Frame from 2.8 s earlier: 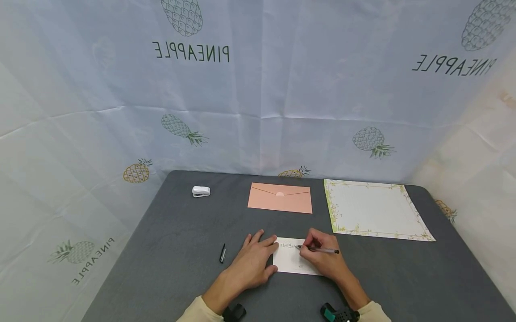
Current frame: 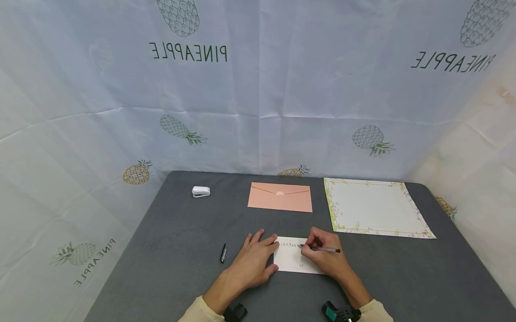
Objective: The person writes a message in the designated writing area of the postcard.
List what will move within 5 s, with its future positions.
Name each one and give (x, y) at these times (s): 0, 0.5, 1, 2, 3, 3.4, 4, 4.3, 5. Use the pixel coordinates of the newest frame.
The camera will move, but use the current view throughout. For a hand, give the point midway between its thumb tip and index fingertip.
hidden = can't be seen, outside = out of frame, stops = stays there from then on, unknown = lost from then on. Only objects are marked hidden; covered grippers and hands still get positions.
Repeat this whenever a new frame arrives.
black and clear pen: (320, 249) (320, 249) (325, 245) (305, 252) stops
right hand: (309, 251) (309, 251) (311, 248) (291, 254) (286, 255) (287, 257) (289, 257) stops

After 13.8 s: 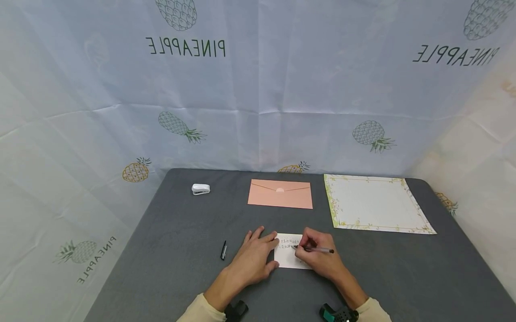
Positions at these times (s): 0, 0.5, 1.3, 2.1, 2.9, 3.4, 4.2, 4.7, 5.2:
black and clear pen: (314, 249) (317, 248) (316, 248) (321, 248) (318, 250) (321, 249) stops
right hand: (301, 253) (304, 250) (304, 252) (307, 250) (307, 253) (308, 252) (308, 252) stops

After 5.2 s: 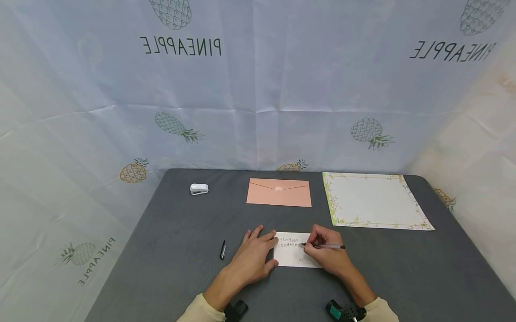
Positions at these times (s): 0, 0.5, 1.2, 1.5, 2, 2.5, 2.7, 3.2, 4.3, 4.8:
black and clear pen: (322, 245) (322, 247) (321, 247) (321, 247) (321, 246) (304, 251) stops
right hand: (310, 249) (309, 250) (309, 251) (309, 251) (307, 248) (290, 254) stops

